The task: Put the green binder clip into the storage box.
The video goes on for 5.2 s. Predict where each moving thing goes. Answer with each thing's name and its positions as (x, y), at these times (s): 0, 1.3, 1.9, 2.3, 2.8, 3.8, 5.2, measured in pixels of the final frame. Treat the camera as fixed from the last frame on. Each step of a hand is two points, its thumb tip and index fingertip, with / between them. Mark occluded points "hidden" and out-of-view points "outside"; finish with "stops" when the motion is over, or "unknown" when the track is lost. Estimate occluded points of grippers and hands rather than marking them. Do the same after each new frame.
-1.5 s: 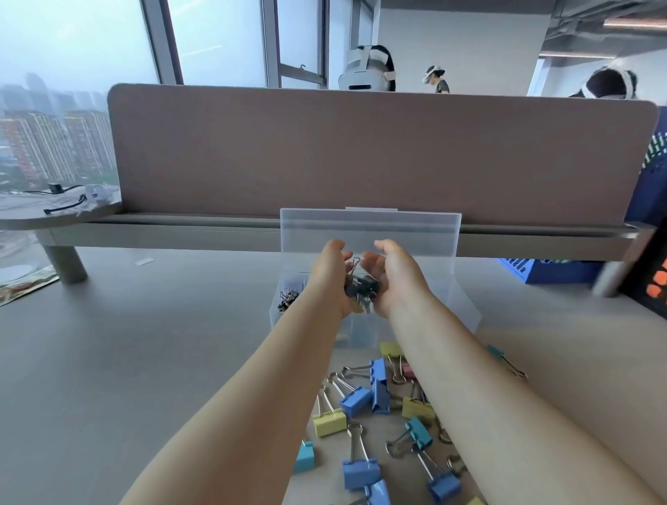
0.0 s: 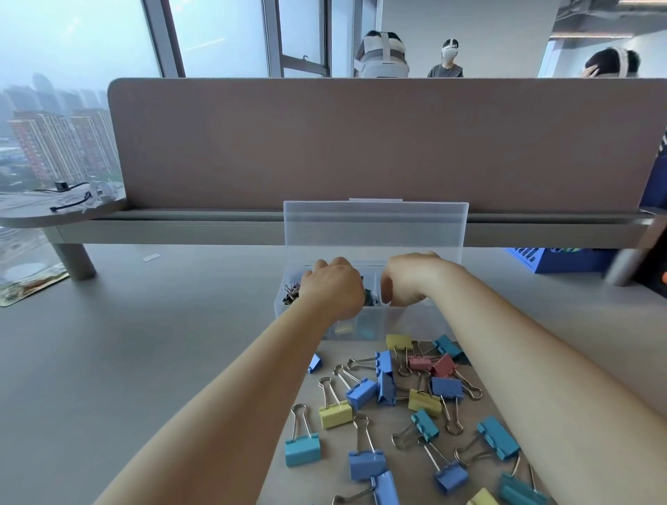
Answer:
small green binder clip: (425, 425) (425, 425) (425, 425) (425, 425) (425, 425) (394, 415) hidden
left hand: (342, 288)/(360, 284) (341, 279)/(362, 281) (347, 286)/(366, 298) (358, 297)/(348, 318) (407, 383)/(409, 382) (414, 422)/(400, 399) (412, 377)/(431, 380)
right hand: (397, 291)/(398, 298) (369, 292)/(366, 299) (383, 282)/(362, 298) (416, 291)/(395, 301) (444, 393)/(441, 380) (439, 458)/(464, 437) (514, 354)/(526, 367)

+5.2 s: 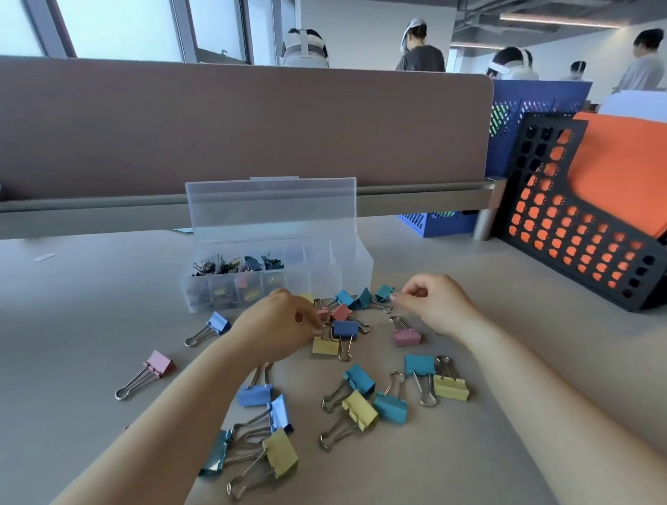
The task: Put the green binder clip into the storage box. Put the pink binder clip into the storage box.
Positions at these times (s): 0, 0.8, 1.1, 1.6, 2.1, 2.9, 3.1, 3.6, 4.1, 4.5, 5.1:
small green binder clip: hidden hidden hidden hidden hidden (234, 230) (236, 230) (237, 233) (237, 234) (239, 235) (250, 232)
small pink binder clip: (323, 314) (323, 314) (317, 314) (313, 287) (304, 262) (267, 260) hidden hidden hidden hidden hidden
left hand: (309, 321)/(325, 322) (281, 302)/(291, 301) (265, 305)/(270, 290) (278, 309)/(279, 294) (241, 277)/(253, 264) (238, 231)/(244, 226) (238, 232)/(244, 226) (242, 236)/(248, 229) (244, 235)/(247, 229) stops
right hand: (391, 293)/(401, 302) (377, 302)/(385, 302) (318, 310)/(312, 294) (307, 282)/(304, 288) (301, 253)/(308, 264) (266, 251)/(270, 256) (272, 266)/(273, 266) (274, 239)/(280, 259) (274, 247)/(263, 255) (284, 260)/(276, 263) (267, 235)/(263, 238)

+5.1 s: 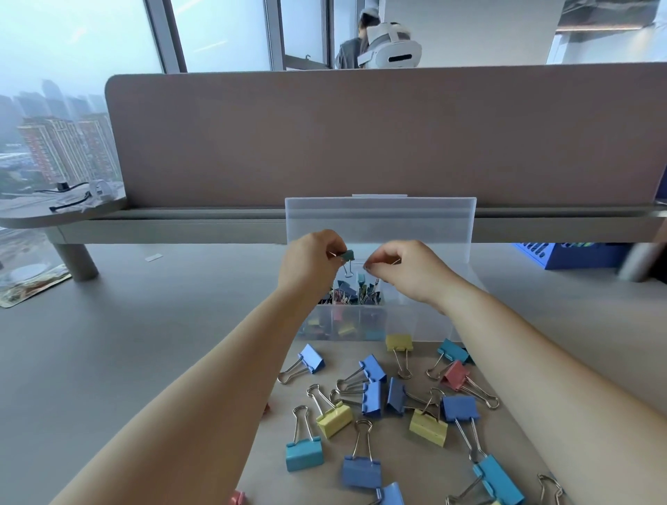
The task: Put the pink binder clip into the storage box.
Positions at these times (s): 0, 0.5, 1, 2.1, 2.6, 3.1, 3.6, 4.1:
small green binder clip: (347, 255) (350, 285) stops
pink binder clip: hidden (258, 404) (258, 404) (258, 404) (258, 404) (263, 372) (299, 361) (300, 346)
light blue binder clip: (312, 358) (312, 358) (312, 358) (312, 358) (312, 358) (312, 358) (316, 354) (319, 337)
yellow binder clip: (335, 420) (335, 420) (335, 420) (335, 420) (335, 420) (340, 393) (386, 344) hidden
left hand: (342, 255)/(343, 249) (336, 275)/(352, 272) (333, 275)/(350, 283) (327, 282)/(345, 285) (271, 377)/(260, 350) (277, 374)/(269, 350) (310, 366)/(311, 330) (312, 347)/(310, 327)
right hand: (368, 262)/(362, 263) (379, 271)/(357, 271) (397, 273)/(365, 280) (406, 276)/(368, 274) (343, 354)/(330, 344) (317, 407)/(328, 380) (377, 336)/(368, 334) (383, 326)/(378, 330)

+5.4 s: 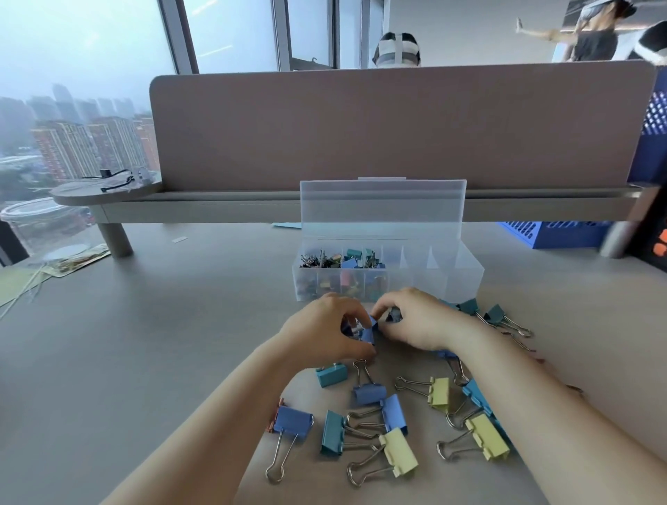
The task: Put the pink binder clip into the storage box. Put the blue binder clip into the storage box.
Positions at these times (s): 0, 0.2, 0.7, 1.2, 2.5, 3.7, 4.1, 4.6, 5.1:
bunch of blue binder clips: (366, 333) (371, 329) (316, 289) (332, 285) (383, 237) (386, 227) (391, 226) (379, 228) (374, 217)
dark blue binder clip: (392, 315) (389, 322) (398, 301) (423, 289) (431, 248) (404, 263) hidden hidden hidden
yellow binder clip: (398, 302) (398, 302) (398, 302) (398, 302) hidden hidden hidden hidden (398, 248)
coral pink binder clip: (445, 326) (445, 326) (445, 326) (445, 326) hidden hidden (399, 261) stops
left hand: (376, 346)/(374, 321) (376, 343)/(374, 319) (324, 274)/(336, 291) (335, 266)/(356, 283) (398, 221)/(393, 238) (391, 207)/(389, 232) (390, 222)/(392, 231) (389, 230)/(380, 230) (381, 220)/(377, 219)
right hand: (375, 325)/(364, 311) (369, 340)/(352, 315) (389, 290)/(383, 296) (404, 288)/(409, 278) (417, 232)/(418, 245) (389, 250)/(399, 260) (401, 249)/(401, 252) (393, 242)/(396, 245) (400, 243)/(393, 238)

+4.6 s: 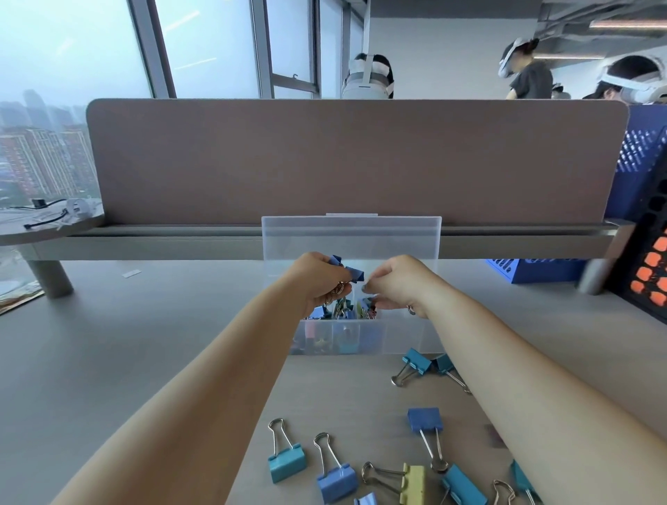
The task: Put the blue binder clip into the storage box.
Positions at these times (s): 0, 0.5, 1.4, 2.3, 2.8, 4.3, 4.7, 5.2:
yellow binder clip: hidden (372, 289) hidden (367, 301) (370, 328) (371, 332) stops
right hand: (364, 285)/(369, 288) (372, 287)/(365, 281) (371, 290)/(368, 303) (363, 300)/(367, 291) (368, 312)/(363, 314) (365, 312)/(364, 309) (368, 315)/(387, 307) (362, 311)/(369, 309)

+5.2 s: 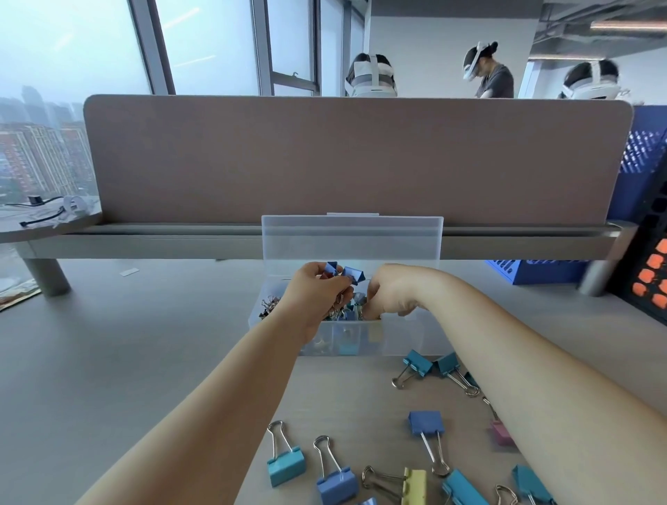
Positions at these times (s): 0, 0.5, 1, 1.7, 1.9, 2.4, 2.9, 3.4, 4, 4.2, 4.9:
right hand: (362, 311)/(369, 309) (358, 315)/(373, 316) (358, 294)/(361, 291) (356, 303)/(355, 294) (358, 296)/(356, 291) (362, 300)/(362, 286) (364, 301)/(356, 294) (355, 308)/(365, 314) (361, 333)/(356, 319) (359, 334)/(355, 318) (371, 303)/(363, 293)

